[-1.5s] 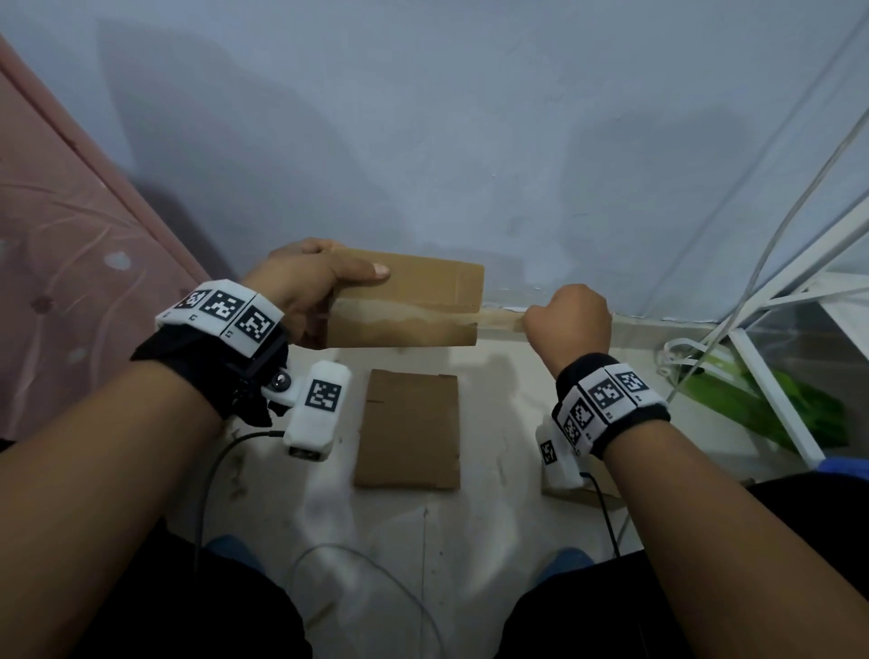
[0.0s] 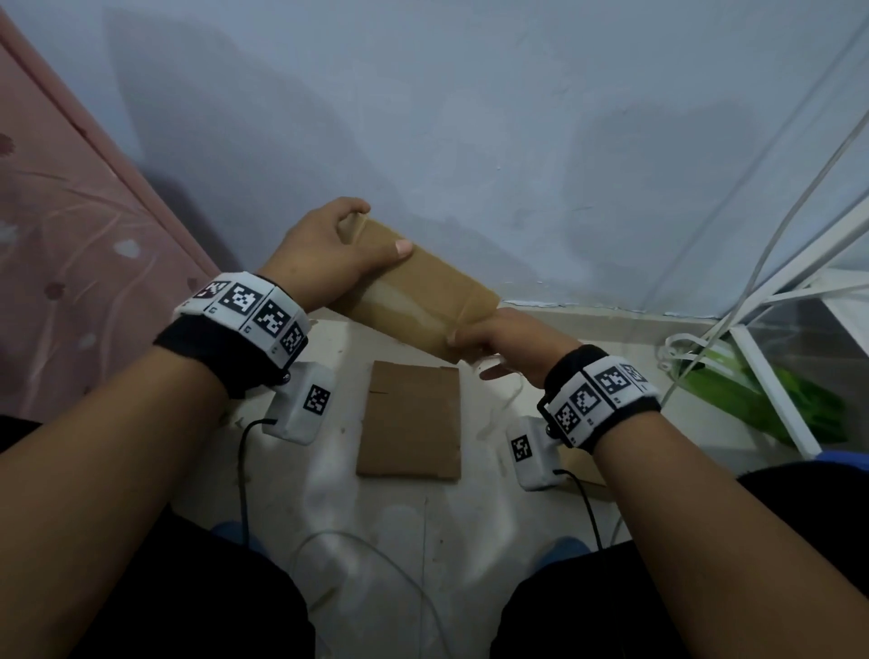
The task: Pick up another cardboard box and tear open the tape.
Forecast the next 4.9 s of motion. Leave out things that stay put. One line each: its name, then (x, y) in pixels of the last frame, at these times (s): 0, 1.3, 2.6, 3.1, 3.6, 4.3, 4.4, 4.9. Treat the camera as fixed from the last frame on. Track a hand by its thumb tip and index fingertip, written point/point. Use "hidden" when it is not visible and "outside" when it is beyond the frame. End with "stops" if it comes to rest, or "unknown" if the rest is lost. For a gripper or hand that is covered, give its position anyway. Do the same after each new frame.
brown cardboard box: (414, 292) (402, 318) (405, 288) (402, 370) (431, 371) (415, 333) (417, 330) (409, 404)
strip of brownish packing tape: (500, 378) (453, 347) (504, 266) (544, 214) (511, 240) (475, 260) (474, 262) (484, 250)
left hand: (407, 235)/(372, 203) (402, 356)/(424, 248) (393, 325)/(376, 214) (381, 398)/(403, 298) (446, 354)/(416, 279) (444, 300)/(387, 237) (443, 300)/(386, 237) (425, 387)/(459, 293)
right hand: (446, 342)/(450, 340) (440, 311)/(442, 315) (501, 204)/(484, 229) (619, 172)/(546, 175) (530, 214)/(517, 215) (471, 253)/(454, 248) (469, 256)/(454, 249) (487, 266)/(476, 224)

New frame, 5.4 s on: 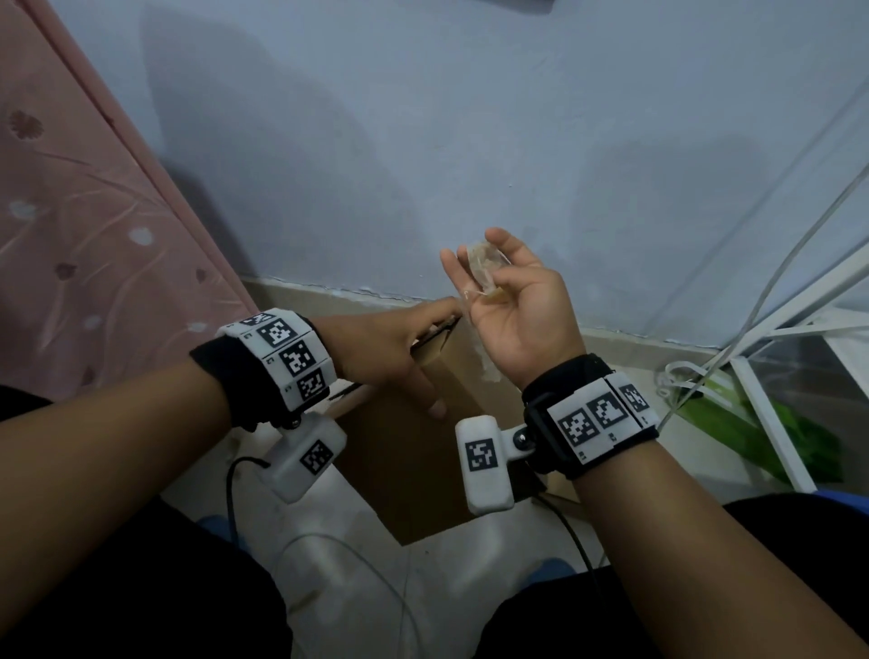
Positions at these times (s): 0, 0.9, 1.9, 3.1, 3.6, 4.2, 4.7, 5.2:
brown cardboard box: (414, 442) (426, 426) (400, 395) (383, 331) (401, 325) (427, 322) (447, 316) (408, 342)
strip of brownish packing tape: (485, 268) (471, 290) (446, 307) (444, 337) hidden hidden hidden hidden
left hand: (449, 414)/(483, 328) (439, 392)/(467, 337) (414, 389)/(449, 290) (406, 317)/(367, 222) (419, 300)/(376, 224) (410, 318)/(397, 229) (397, 223)/(389, 272) (371, 238)/(342, 281)
right hand: (476, 280)/(482, 240) (486, 295)/(469, 270) (456, 317)/(438, 307) (462, 318)/(458, 317) (458, 348)/(463, 367) (480, 281)/(463, 283) (515, 280)/(506, 276) (466, 288)/(473, 265)

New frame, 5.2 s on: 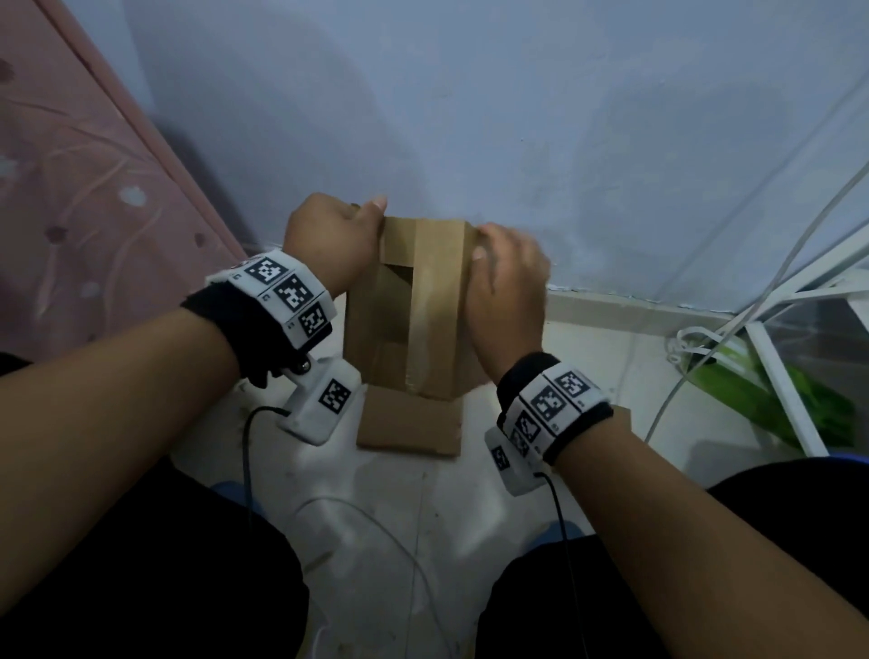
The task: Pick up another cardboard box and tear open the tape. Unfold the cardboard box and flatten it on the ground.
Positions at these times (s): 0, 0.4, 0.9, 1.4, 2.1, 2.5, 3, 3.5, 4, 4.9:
brown cardboard box: (418, 306) (441, 304) (427, 317) (423, 318) (409, 219) (423, 225) (420, 298) (428, 339) (421, 405) (383, 376)
flat brown cardboard piece: (410, 423) (410, 423) (410, 423) (410, 423) (410, 423) (410, 423) (410, 423) (410, 423) (410, 423) (440, 318)
left hand: (377, 194)/(348, 241) (428, 250)/(390, 271) (372, 277)/(382, 250) (404, 281)/(377, 266) (376, 184)/(395, 192) (395, 242)/(391, 219) (363, 271)/(358, 260) (397, 285)/(372, 277) (405, 411)/(375, 382) (351, 387)/(344, 391)
right hand: (479, 247)/(486, 224) (460, 309)/(498, 232) (465, 291)/(449, 299) (447, 277)/(458, 248) (478, 289)/(447, 251) (402, 339)/(399, 306) (449, 297)/(461, 321) (469, 329)/(470, 334) (442, 414)/(456, 409) (400, 398)/(419, 383)

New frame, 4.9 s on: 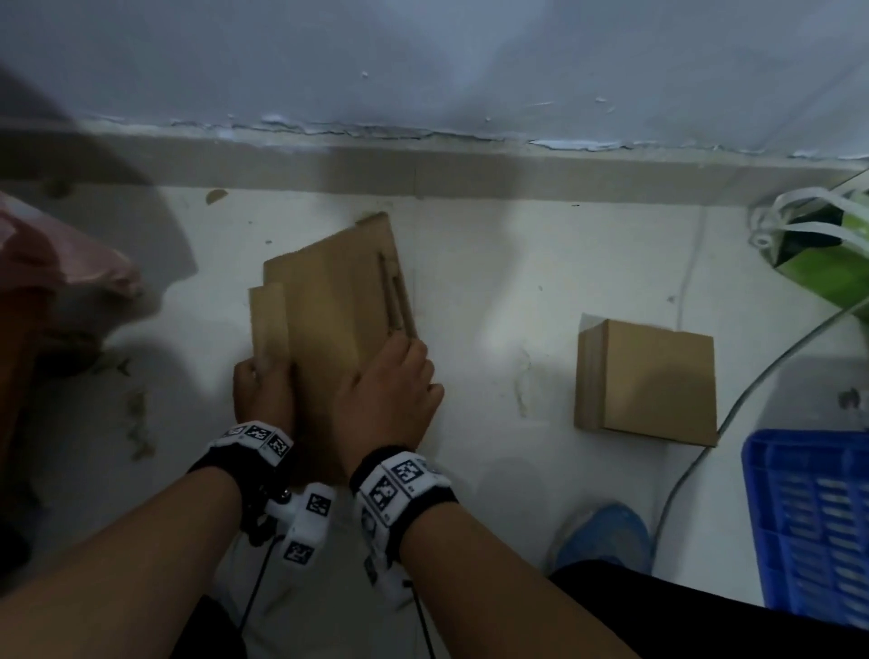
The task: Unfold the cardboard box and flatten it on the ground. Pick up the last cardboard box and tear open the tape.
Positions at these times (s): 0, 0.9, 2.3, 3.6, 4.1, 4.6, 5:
brown cardboard box: (326, 340) (409, 362) (390, 390) stops
small taped cardboard box: (648, 382) (734, 413) (621, 244) hidden hidden hidden hidden
flat brown cardboard piece: (391, 265) outside stops
left hand: (283, 357)/(277, 360) (401, 365)/(388, 371) (504, 332)/(454, 225) unknown
right hand: (358, 376)/(388, 343) (606, 382)/(686, 359) (643, 255)/(645, 281) outside/(732, 110) unknown

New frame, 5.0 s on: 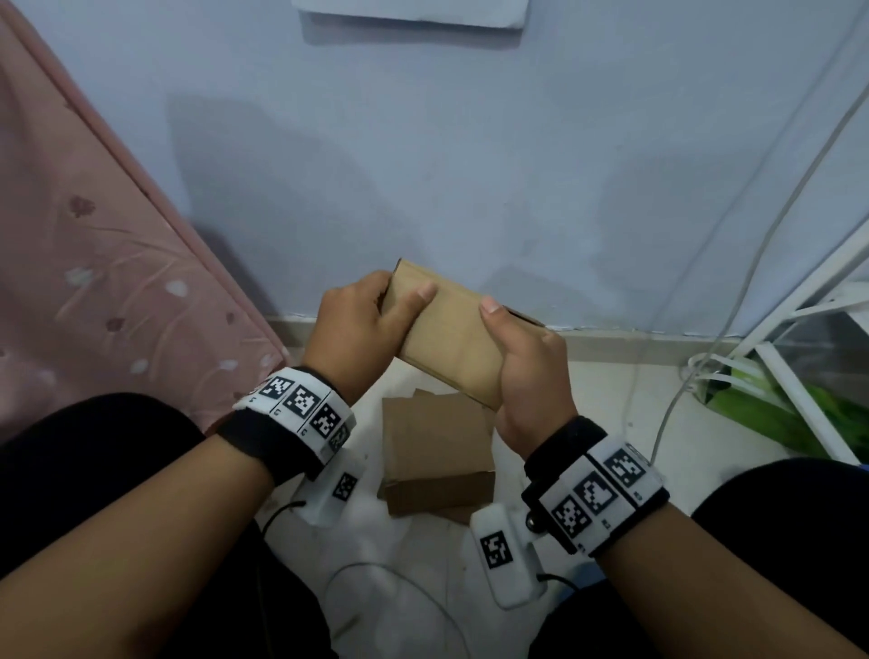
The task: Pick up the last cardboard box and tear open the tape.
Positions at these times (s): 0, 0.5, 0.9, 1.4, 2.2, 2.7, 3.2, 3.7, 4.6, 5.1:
small taped cardboard box: (455, 333) (473, 327) (472, 326) (471, 336) (468, 335) (467, 332) (467, 328) (484, 327) (455, 332) (448, 323)
strip of clear packing tape: (405, 283) (430, 285) (439, 279) (431, 293) (423, 291) (421, 293) (416, 285) (401, 291) (378, 299) (355, 297)
left hand: (429, 286)/(391, 318) (444, 300)/(430, 301) (449, 309)/(423, 315) (451, 307)/(402, 331) (440, 290)/(392, 331) (436, 286)/(391, 328) (436, 287)/(420, 311) (409, 288)/(394, 318) (359, 311)/(364, 308) (350, 326)/(344, 317)
right hand: (485, 302)/(465, 319) (502, 295)/(483, 305) (512, 288)/(492, 299) (503, 295)/(486, 309) (500, 297)/(483, 310) (496, 294)/(485, 309) (496, 284)/(486, 308) (494, 287)/(504, 341) (515, 300)/(511, 316) (543, 297)/(545, 324)

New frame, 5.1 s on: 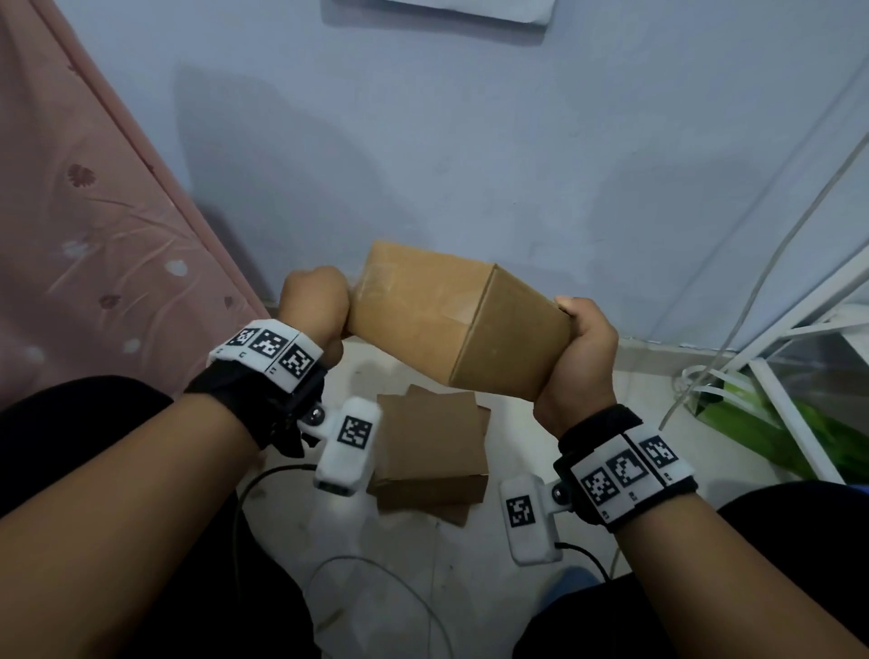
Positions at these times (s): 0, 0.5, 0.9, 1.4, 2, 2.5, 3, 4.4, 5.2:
small taped cardboard box: (456, 321) (436, 345) (412, 380) (426, 381) (435, 367) (457, 342) (503, 329) (433, 360) (400, 382)
strip of clear packing tape: (361, 288) (372, 285) (376, 304) (406, 308) (410, 349) (428, 328) hidden hidden hidden
left hand: (354, 318)/(348, 308) (311, 243)/(331, 270) (317, 244)/(331, 270) (374, 262)/(387, 300) (366, 251)/(364, 302) (448, 331)/(433, 349) (367, 321)/(381, 311) (330, 287)/(337, 275) (313, 262)/(304, 277)
right hand: (555, 301)/(556, 328) (516, 308)/(487, 336) (467, 343)/(477, 383) (413, 412)/(470, 335) (461, 413)/(486, 349) (463, 392)/(502, 321) (495, 377)/(555, 331) (469, 387)/(451, 312) (439, 405)/(413, 331)

